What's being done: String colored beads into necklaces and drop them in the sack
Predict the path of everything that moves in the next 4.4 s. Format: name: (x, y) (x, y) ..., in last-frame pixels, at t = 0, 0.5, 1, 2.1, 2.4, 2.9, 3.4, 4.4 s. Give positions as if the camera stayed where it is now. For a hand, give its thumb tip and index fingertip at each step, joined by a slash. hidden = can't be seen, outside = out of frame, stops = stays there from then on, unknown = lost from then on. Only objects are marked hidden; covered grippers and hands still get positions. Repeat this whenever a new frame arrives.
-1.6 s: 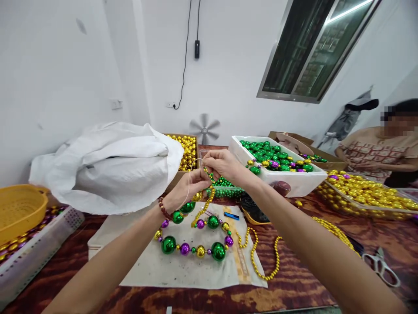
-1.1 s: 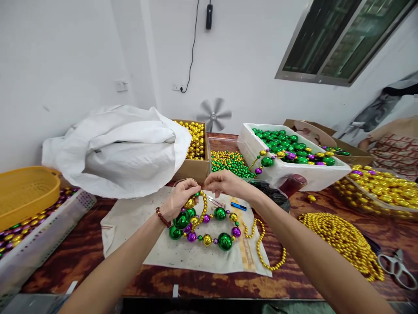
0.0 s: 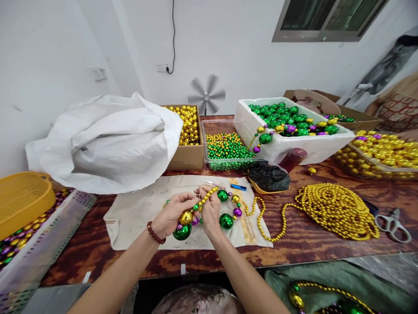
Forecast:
left hand: (202, 200)/(196, 204) (193, 210)/(188, 214) (193, 215)/(189, 219) (195, 205)/(190, 207) (195, 207)/(189, 209) (192, 210)/(186, 210) (183, 204)/(186, 209) (186, 198)/(181, 203)
right hand: (202, 189)/(197, 191) (203, 222)/(204, 233) (191, 208)/(191, 213) (192, 200)/(190, 206) (198, 209)/(197, 214) (197, 212)/(197, 219) (187, 206)/(186, 209) (214, 201)/(216, 205)

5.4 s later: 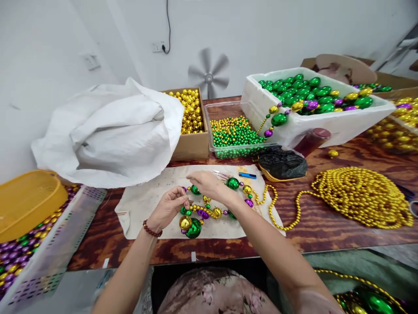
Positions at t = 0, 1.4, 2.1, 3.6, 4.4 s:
left hand: (190, 196)/(185, 197) (184, 193)/(180, 195) (191, 195)/(186, 198) (185, 188)/(181, 193) (185, 192)/(182, 196)
right hand: (188, 182)/(183, 185) (204, 193)/(205, 195) (201, 199)/(202, 202) (200, 191)/(195, 194) (191, 201)/(192, 206)

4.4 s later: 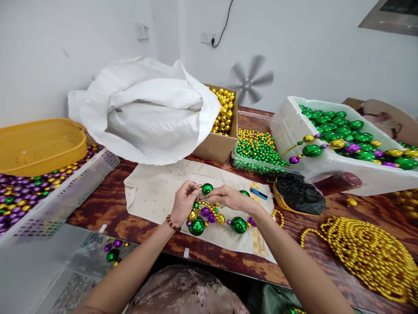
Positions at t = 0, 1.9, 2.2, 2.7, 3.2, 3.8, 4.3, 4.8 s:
blue lighter: (259, 193) (259, 193) (259, 193) (259, 193) (255, 190) (250, 182) (190, 201) hidden
left hand: (203, 189)/(198, 192) (135, 251)/(131, 261) (178, 239)/(178, 229) (200, 231)/(197, 218) (192, 225)/(188, 212) (183, 212)/(181, 202) (179, 212)/(179, 201) (176, 209)/(179, 199)
right hand: (207, 200)/(203, 204) (190, 218)/(195, 218) (197, 217)/(197, 221) (209, 228)/(208, 229) (257, 192)/(252, 193) (248, 185)/(244, 182) (195, 197)/(190, 202) (184, 197)/(188, 205)

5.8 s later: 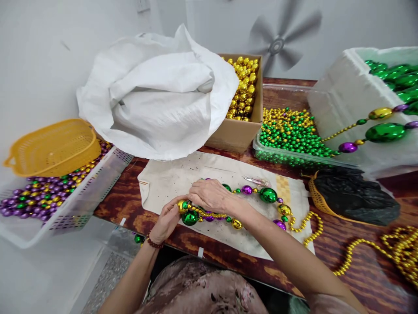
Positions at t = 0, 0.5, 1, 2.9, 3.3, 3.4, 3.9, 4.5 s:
green, purple and gold bead necklace: (232, 209) (231, 209) (226, 209) hidden hidden outside outside hidden
blue lighter: hidden hidden (298, 179) (292, 190) stops
right hand: (186, 196)/(194, 200) (185, 197)/(194, 202) (296, 180)/(292, 178) unknown

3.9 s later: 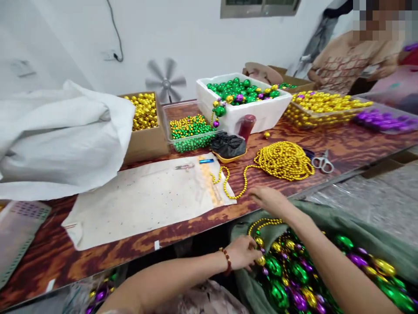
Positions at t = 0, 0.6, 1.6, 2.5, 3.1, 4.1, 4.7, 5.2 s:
long gold bead strand: (245, 181) (245, 181) (218, 178) (219, 180) (217, 181) (217, 183) stops
left hand: (262, 255)/(261, 253) (99, 219)/(105, 219) (96, 207)/(100, 211) (173, 194)/(173, 189) (178, 197)/(178, 189) (182, 193)/(184, 193) (179, 190)/(180, 195) (174, 188)/(177, 197)
right hand: (251, 195)/(247, 197) (203, 171)/(203, 175) (193, 197)/(194, 198) (175, 204)/(177, 208) (186, 197)/(185, 201) (187, 199)/(177, 190) (180, 189)/(179, 192) (188, 177)/(191, 180)

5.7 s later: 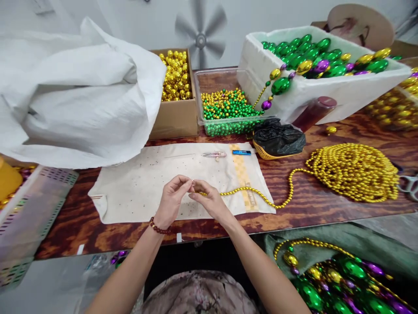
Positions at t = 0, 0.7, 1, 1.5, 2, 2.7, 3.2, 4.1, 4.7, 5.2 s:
long gold bead strand: (255, 192) (219, 199) (205, 215) (173, 238) (173, 238) (178, 235) (208, 192) (237, 168) (241, 170) (251, 177)
left hand: (191, 181)/(191, 185) (159, 195)/(151, 203) (103, 209)/(100, 217) (80, 248)/(81, 254) (78, 251)/(82, 254) (78, 245)/(79, 249) (155, 197)/(157, 186) (175, 189)/(175, 198) (170, 194)/(170, 204) (167, 194)/(164, 205)
right hand: (192, 193)/(189, 188) (224, 204)/(220, 197) (213, 217)/(210, 215) (174, 236)/(180, 237) (176, 238)/(179, 239) (184, 235)/(183, 235) (211, 191)/(208, 191) (240, 170)/(239, 171) (257, 155)/(254, 160) (185, 189)/(177, 178)

